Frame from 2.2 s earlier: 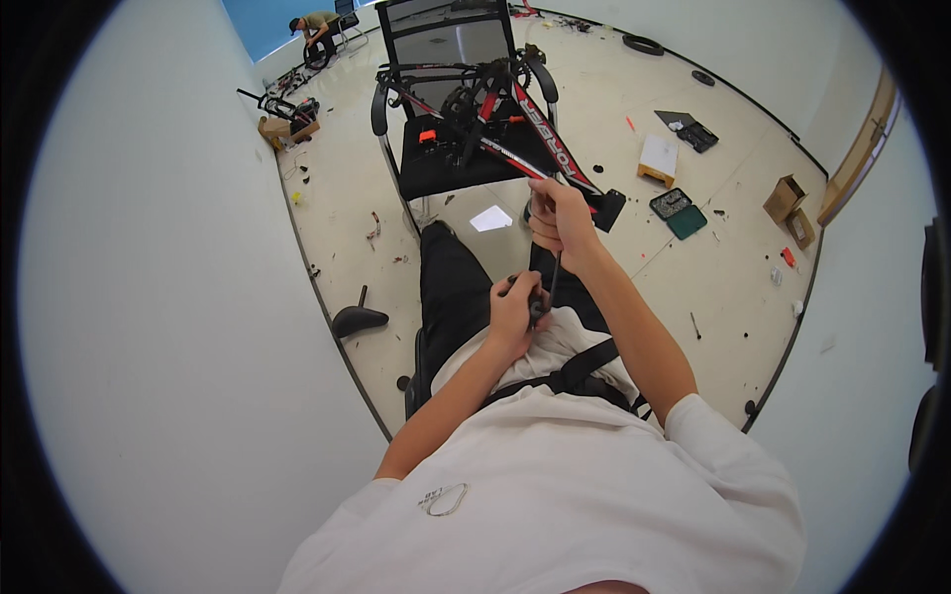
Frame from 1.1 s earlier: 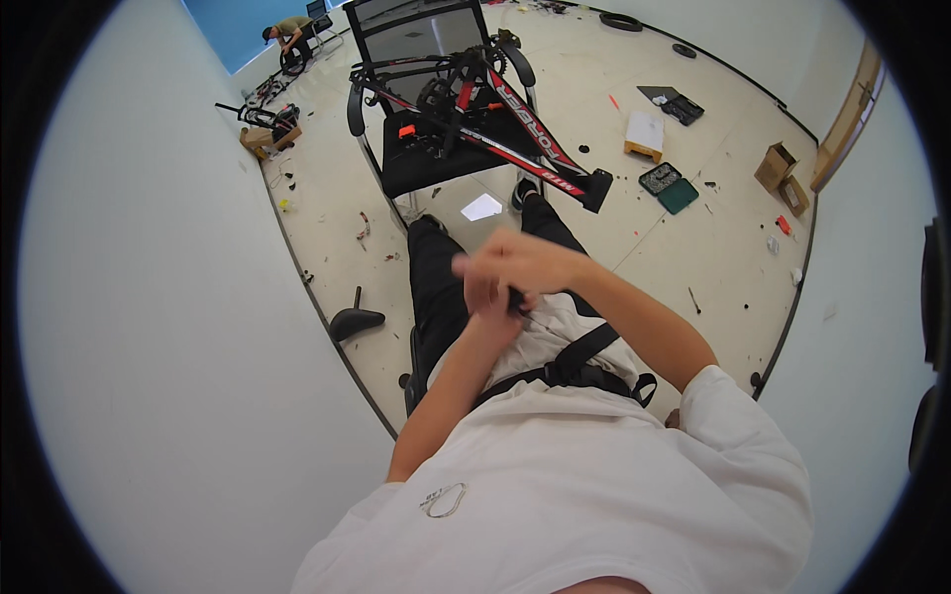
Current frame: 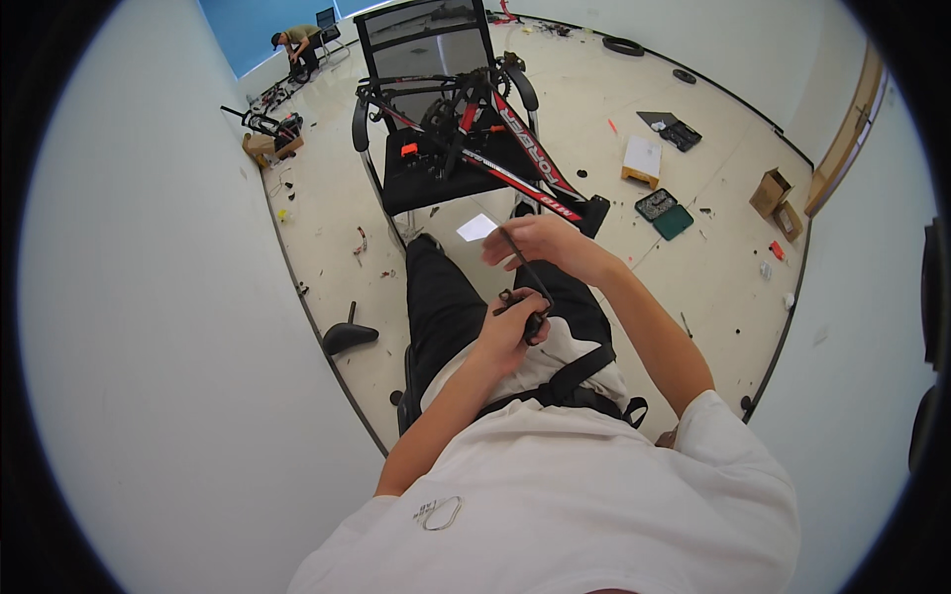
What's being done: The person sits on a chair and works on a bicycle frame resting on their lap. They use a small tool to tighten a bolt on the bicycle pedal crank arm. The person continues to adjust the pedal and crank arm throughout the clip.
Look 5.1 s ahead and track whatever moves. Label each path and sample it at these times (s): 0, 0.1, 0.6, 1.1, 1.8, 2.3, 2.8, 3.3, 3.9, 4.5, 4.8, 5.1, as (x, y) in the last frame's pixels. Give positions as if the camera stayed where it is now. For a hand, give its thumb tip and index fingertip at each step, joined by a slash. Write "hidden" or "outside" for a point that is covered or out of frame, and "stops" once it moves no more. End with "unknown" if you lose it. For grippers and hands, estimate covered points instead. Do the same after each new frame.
small black bicycle part: (526, 315) (524, 315) (521, 309) (499, 295) (520, 292) (517, 309) (525, 345) (460, 283) (516, 329) (512, 315) (471, 293) (522, 322)
L-shaped hex key: (528, 266) (527, 264) (526, 257) (520, 251) (542, 267) (558, 280) (533, 287) (506, 294) (530, 290) (552, 286) (503, 319) (506, 308)
left hand: (536, 298)/(534, 303) (524, 293)/(522, 296) (530, 290)/(527, 297) (514, 277)/(510, 284) (531, 264)/(533, 269) (532, 309)/(530, 302) (530, 304)/(534, 310) (466, 263)/(471, 262) (517, 307)/(519, 305) (523, 313)/(526, 313) (473, 277)/(479, 280) (527, 294)/(542, 305)
right hand: (517, 237)/(493, 257) (498, 273)/(486, 300) (511, 206)/(490, 254) (532, 202)/(504, 253) (538, 311)/(568, 327) (550, 209)/(573, 243) (487, 277)/(494, 310) (521, 297)/(521, 351) (478, 282)/(446, 299) (500, 217)/(485, 250) (506, 302)/(499, 385) (474, 278)/(464, 267)

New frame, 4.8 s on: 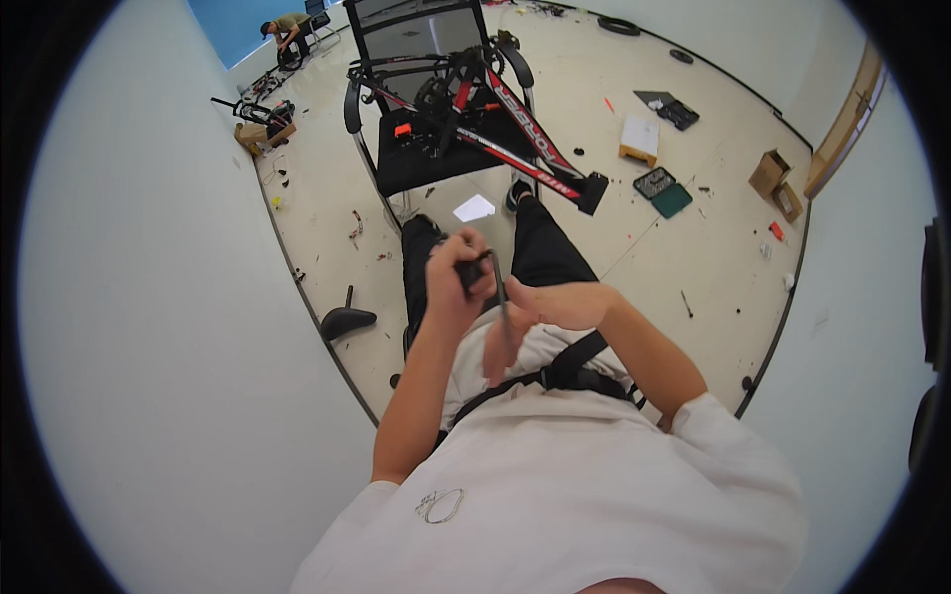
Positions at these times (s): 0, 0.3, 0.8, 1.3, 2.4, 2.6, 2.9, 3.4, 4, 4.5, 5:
small black bicycle part: (468, 272) (522, 300) (478, 288) (476, 285) (520, 291) (526, 288) (504, 290) (510, 297) (496, 264) (475, 267) (468, 275)
L-shaped hex key: (502, 297) (505, 286) (508, 272) (511, 259) (539, 240) (541, 263) (546, 247) (556, 255) (554, 332) (520, 258) (516, 260)
left hand: (469, 255)/(476, 258) (525, 272)/(541, 283) (486, 280)/(491, 279) (485, 275)/(488, 278) (526, 260)/(525, 282) (530, 263)/(533, 276) (519, 260)/(516, 288) (528, 270)/(524, 303) (513, 244)/(516, 267) (485, 235)/(492, 266) (479, 239)/(483, 271)
right hand: (505, 279)/(500, 366) (471, 255)/(460, 244) (496, 273)/(516, 283) (507, 270)/(505, 243) (507, 196)/(490, 201) (495, 247)/(471, 224) (521, 234)/(518, 176) (512, 225)/(519, 152) (519, 327)/(495, 225) (521, 276)/(529, 278) (515, 237)/(501, 273)

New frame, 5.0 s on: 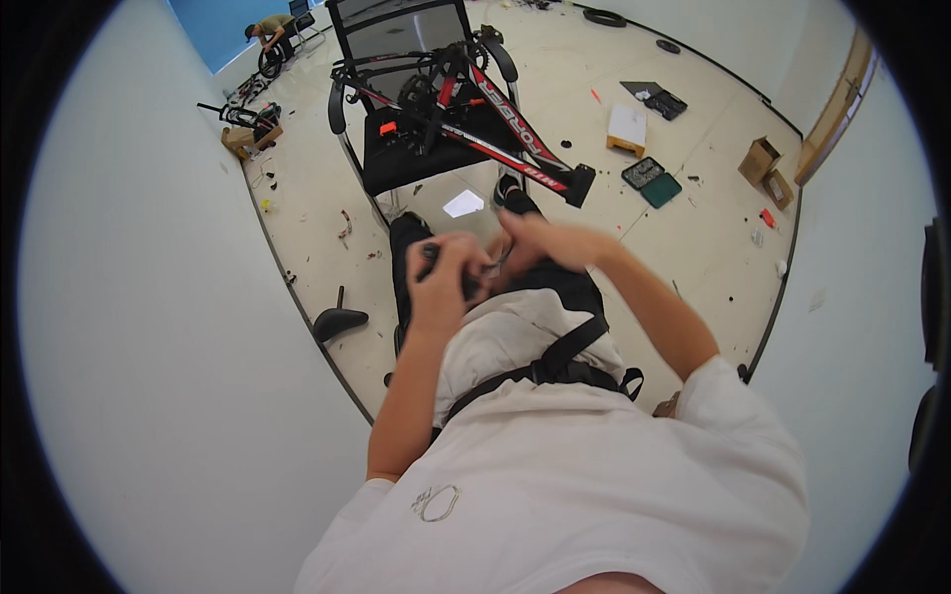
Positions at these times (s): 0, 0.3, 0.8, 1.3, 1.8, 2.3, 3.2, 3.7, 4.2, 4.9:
small black bicycle part: (453, 272) (507, 299) (486, 291) (454, 276) (439, 265) (475, 286) (495, 290) (493, 275) (443, 264) (473, 265)
L-shaped hex key: (502, 255) (507, 254) (518, 251) (471, 215) (472, 307) (495, 281) (523, 250) (505, 241) (486, 231) (517, 256)
left hand: (463, 235)/(468, 268) (505, 259)/(506, 282) (506, 265)/(506, 292) (465, 242)/(464, 267) (443, 229)/(447, 257) (484, 255)/(480, 281) (520, 269)/(514, 304) (503, 252)/(509, 279) (442, 223)/(446, 261) (494, 243)/(492, 265)
right hand: (500, 232)/(487, 268) (520, 245)/(445, 267) (499, 163)/(442, 171) (511, 209)/(498, 199) (494, 355)/(489, 358) (471, 250)/(482, 258) (513, 200)/(514, 215) (484, 218)/(505, 242) (486, 232)/(471, 236) (473, 261)/(442, 148)

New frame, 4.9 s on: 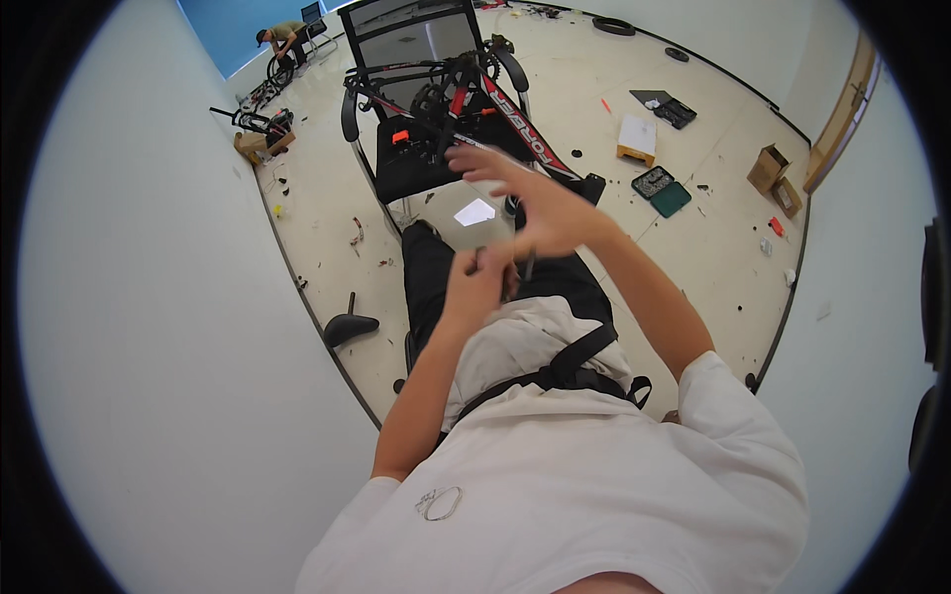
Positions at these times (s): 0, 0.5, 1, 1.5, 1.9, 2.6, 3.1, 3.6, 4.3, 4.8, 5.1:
small black bicycle part: (487, 272) (500, 285) (467, 256) (476, 263) (450, 252) (465, 258) (483, 261) (475, 258) (455, 270) (481, 281) (523, 304)
L-shaped hex key: (530, 263) (536, 251) (527, 308) (501, 283) (500, 222) hidden hidden (504, 293) (497, 254) (507, 238) (556, 297)
left hand: (508, 250)/(505, 272) (522, 261)/(517, 287) (481, 223)/(490, 257) (480, 225)/(488, 262) (454, 208)/(460, 247) (490, 238)/(491, 265) (503, 245)/(505, 269) (479, 224)/(485, 247) (463, 230)/(461, 260) (489, 247)/(489, 284) (545, 288)/(540, 318)
right hand: (488, 267)/(459, 156) (481, 237)/(462, 175) (492, 303)/(471, 233) (522, 342)/(479, 327) (509, 277)/(503, 312) (506, 324)/(449, 326) (473, 339)/(435, 346) (470, 354)/(450, 355) (496, 262)/(510, 248) (526, 230)/(516, 218) (545, 219)/(558, 237)

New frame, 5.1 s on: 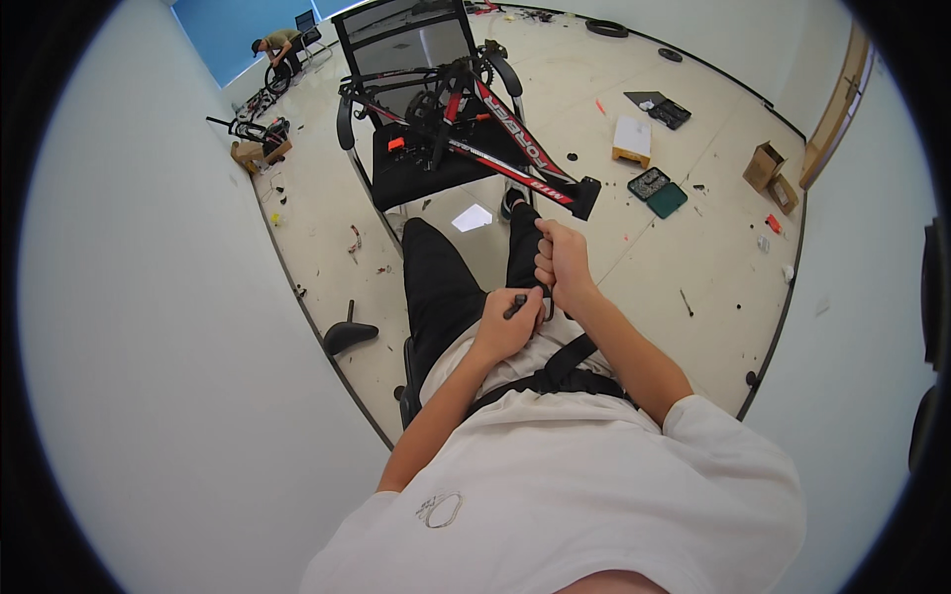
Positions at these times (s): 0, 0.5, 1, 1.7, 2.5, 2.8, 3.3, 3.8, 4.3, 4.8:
small black bicycle part: (519, 306) (430, 271) (439, 278) (471, 285) (518, 306) (440, 266) (482, 289) (488, 310) (449, 270) (475, 282)
L-shaped hex key: (551, 298) (481, 251) (491, 249) (507, 245) (557, 268) (551, 266) (542, 263) (535, 260) (479, 282) (510, 266)
left hand: (540, 289)/(536, 319) (421, 231)/(427, 261) (428, 243)/(440, 269) (467, 247)/(476, 285) (547, 283)/(541, 320) (440, 233)/(449, 259) (496, 266)/(505, 269) (504, 270)/(513, 303) (444, 232)/(458, 255) (505, 246)/(505, 257)
right hand: (538, 221)/(551, 238) (502, 308)/(498, 296) (495, 333)/(489, 321) (519, 230)/(494, 215) (547, 188)/(477, 215) (498, 335)/(486, 327) (511, 234)/(466, 196) (511, 144)/(458, 173) (496, 290)/(478, 338) (526, 309)/(447, 294)

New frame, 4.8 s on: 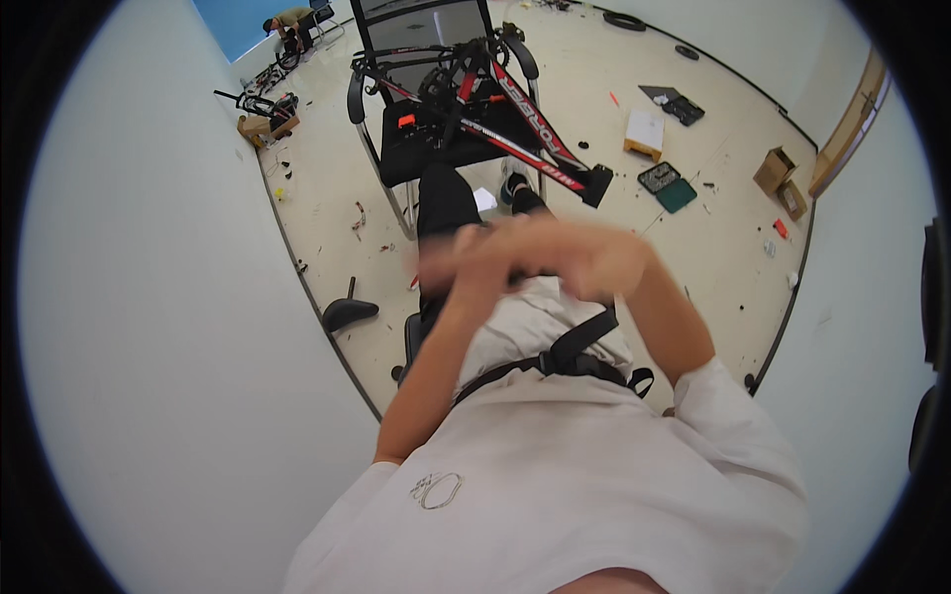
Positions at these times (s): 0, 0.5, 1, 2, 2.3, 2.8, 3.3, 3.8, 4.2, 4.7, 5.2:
small black bicycle part: (487, 263) (517, 279) (495, 262) (509, 271) (480, 266) (468, 245) (475, 243) (468, 248) (460, 254) (474, 244) (509, 279)
L-shaped hex key: (528, 248) (560, 234) (544, 235) hidden hidden (487, 199) (499, 242) (494, 235) (491, 229) (520, 271) (533, 232)
left hand: (521, 228)/(519, 240) (545, 254)/(539, 275) (511, 230)/(508, 263) (520, 242)/(517, 272) (485, 228)/(486, 257) (471, 203)/(480, 244) (471, 209)/(478, 227) (481, 214)/(494, 233) (459, 212)/(481, 249) (468, 206)/(478, 234) (516, 240)/(524, 267)
right hand: (549, 291)/(462, 272) (526, 157)/(476, 180) (521, 197)/(501, 213) (500, 239)/(496, 234) (500, 270)/(497, 256) (508, 200)/(494, 186) (466, 312)/(484, 302) (546, 121)/(438, 222) (508, 153)/(479, 244) (518, 190)/(487, 318) (525, 220)/(471, 232)

